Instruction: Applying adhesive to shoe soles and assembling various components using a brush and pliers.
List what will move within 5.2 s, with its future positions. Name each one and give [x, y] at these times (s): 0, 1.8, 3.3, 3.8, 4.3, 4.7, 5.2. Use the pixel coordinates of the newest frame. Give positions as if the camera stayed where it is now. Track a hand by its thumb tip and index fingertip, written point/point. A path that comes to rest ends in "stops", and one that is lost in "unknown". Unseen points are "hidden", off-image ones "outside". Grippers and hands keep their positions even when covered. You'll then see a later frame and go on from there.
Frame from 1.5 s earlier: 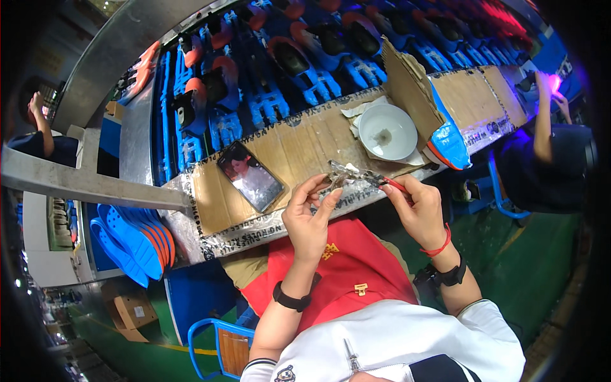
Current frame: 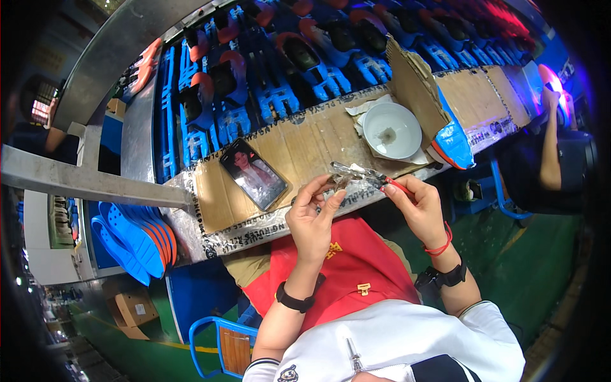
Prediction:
red-handled pliers: [388, 181] [387, 183] [384, 173] [378, 174] [388, 166] [383, 176] [380, 176]
small metal clip piece: [342, 178] [339, 178] [349, 178] [356, 180] [352, 180] [352, 182] [347, 185]
left hand: [341, 195]/[325, 176] [339, 195]/[324, 178] [347, 194]/[334, 179] [355, 193]/[344, 178] [350, 196]/[340, 179] stops
right hand: [387, 188]/[386, 189] [388, 190]/[392, 189] [391, 181]/[394, 175] [388, 185]/[389, 178] [396, 173]/[392, 181] [395, 177]/[389, 187] [388, 181]/[387, 184]

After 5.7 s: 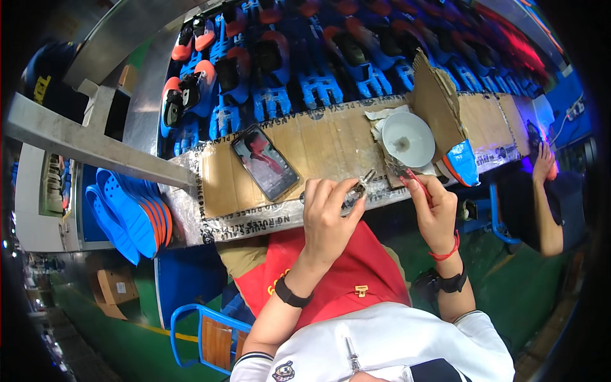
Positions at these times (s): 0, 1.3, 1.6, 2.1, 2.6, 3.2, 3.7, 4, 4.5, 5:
red-handled pliers: [407, 175] [405, 178] [404, 179] [398, 174] [397, 181] [381, 189] [379, 187] [383, 177] [378, 179] [372, 184]
left hand: [359, 198]/[354, 181] [353, 198]/[353, 177] [352, 200]/[352, 179] [353, 201]/[350, 178] [353, 202]/[351, 180] [357, 207]/[358, 184] [359, 203]/[362, 181] [348, 193]/[351, 173] [342, 195]/[343, 174] [351, 201]/[350, 178]
right hand: [411, 183]/[409, 181] [410, 187]/[414, 167] [413, 188]/[415, 168] [412, 184]/[419, 165] [421, 184]/[420, 169] [407, 188]/[409, 178] [407, 187]/[409, 178] [411, 175]/[412, 165] [410, 173]/[408, 164] [399, 180]/[402, 172]

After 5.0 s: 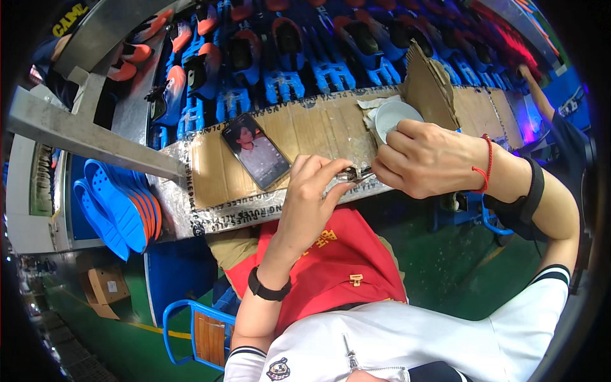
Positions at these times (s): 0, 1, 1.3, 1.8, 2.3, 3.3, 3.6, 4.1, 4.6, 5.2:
red-handled pliers: [369, 171] [376, 166] [377, 168] [374, 174] [372, 172] [376, 154] [367, 169] [370, 169] [369, 175] [382, 159]
small metal clip piece: [354, 175] [355, 174] [356, 176] [358, 177] [355, 177] [333, 164] [337, 163] [337, 162] [336, 159] [336, 165]
left hand: [348, 189]/[347, 165] [348, 186]/[347, 164] [347, 190]/[344, 167] [349, 190]/[350, 167] [345, 192]/[346, 170] [331, 181]/[319, 161] [330, 182]/[321, 164] [331, 182]/[324, 164] [331, 179]/[319, 161] [329, 180]/[320, 158]
right hand: [397, 167]/[400, 158] [408, 163]/[405, 154] [409, 164]/[403, 154] [405, 169]/[400, 159] [405, 168]/[407, 159] [385, 171]/[399, 156] [379, 181]/[390, 166] [383, 181]/[393, 169] [377, 187]/[390, 176] [396, 170]/[407, 159]

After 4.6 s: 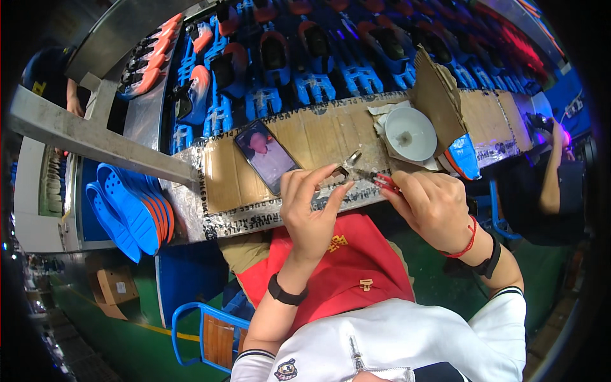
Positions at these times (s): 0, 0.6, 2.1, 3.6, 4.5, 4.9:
red-handled pliers: [380, 180] [392, 165] [398, 164] [401, 161] [399, 170] [400, 163]
small metal clip piece: [347, 165] [347, 171] [362, 180] [358, 177] stops
left hand: [343, 185]/[331, 167] [341, 185]/[332, 164] [348, 193]/[348, 169] stops
right hand: [388, 192]/[400, 182] [407, 176]/[417, 165] [426, 164]/[420, 151] [430, 160]/[426, 151] [405, 185]/[417, 167] [403, 179]/[412, 162]

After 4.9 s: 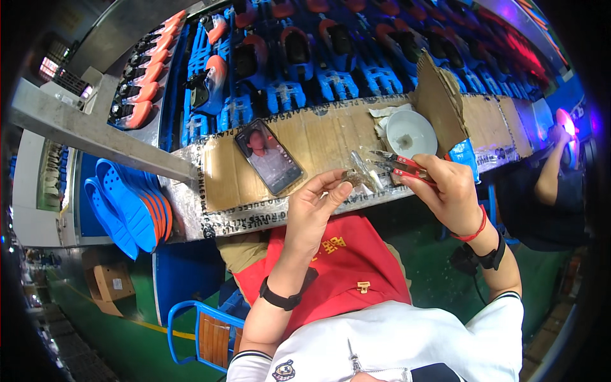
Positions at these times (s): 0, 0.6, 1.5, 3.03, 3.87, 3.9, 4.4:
red-handled pliers: [401, 166] [401, 171] [399, 171] [403, 193] [395, 190] [395, 189] [392, 182]
small metal clip piece: [360, 175] [360, 176] [362, 179] [348, 187] [354, 191] [355, 191] [360, 194]
left hand: [347, 187]/[345, 171] [346, 188]/[345, 172] [348, 192]/[348, 174] [327, 205]/[331, 197] [335, 210]/[346, 206] [335, 210]/[347, 207] [340, 211]/[352, 206]
right hand: [403, 182]/[413, 165] [406, 185]/[410, 168] [403, 180]/[402, 169] [407, 204]/[403, 195] [399, 207]/[408, 187] [398, 205]/[407, 186] [394, 198]/[404, 182]

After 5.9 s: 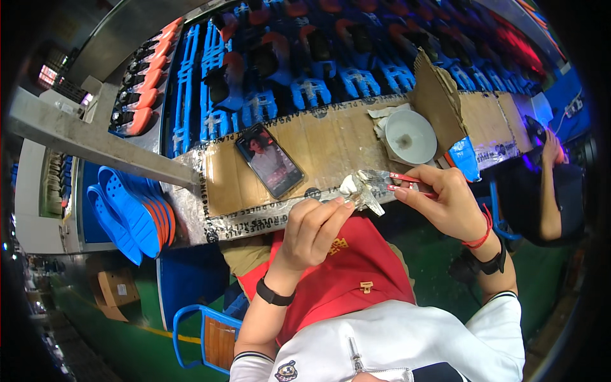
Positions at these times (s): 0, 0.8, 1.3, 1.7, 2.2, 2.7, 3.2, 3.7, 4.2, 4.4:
red-handled pliers: [396, 182] [383, 183] [392, 178] [392, 179] [394, 183] [396, 183] [396, 183] [392, 178] [398, 179] [390, 173]
small metal clip piece: [360, 193] [362, 189] [365, 189] [365, 192] [362, 191] [364, 190] [364, 190] [367, 191] [369, 189] [373, 193]
left hand: [341, 209]/[348, 206] [345, 210]/[351, 199] [348, 207]/[357, 202] [348, 208]/[355, 204] [346, 208]/[353, 205] [345, 208]/[352, 206] [346, 209]/[353, 205] [350, 206]/[358, 203] [351, 207]/[358, 201] [354, 215]/[362, 202]
right hand: [399, 193]/[404, 184] [387, 197]/[398, 185] [392, 195]/[403, 183] [396, 193]/[408, 180] [399, 197]/[410, 183] [400, 198]/[412, 184] [400, 194]/[413, 181] [395, 193]/[406, 181] [401, 191]/[412, 177] [395, 186]/[405, 172]

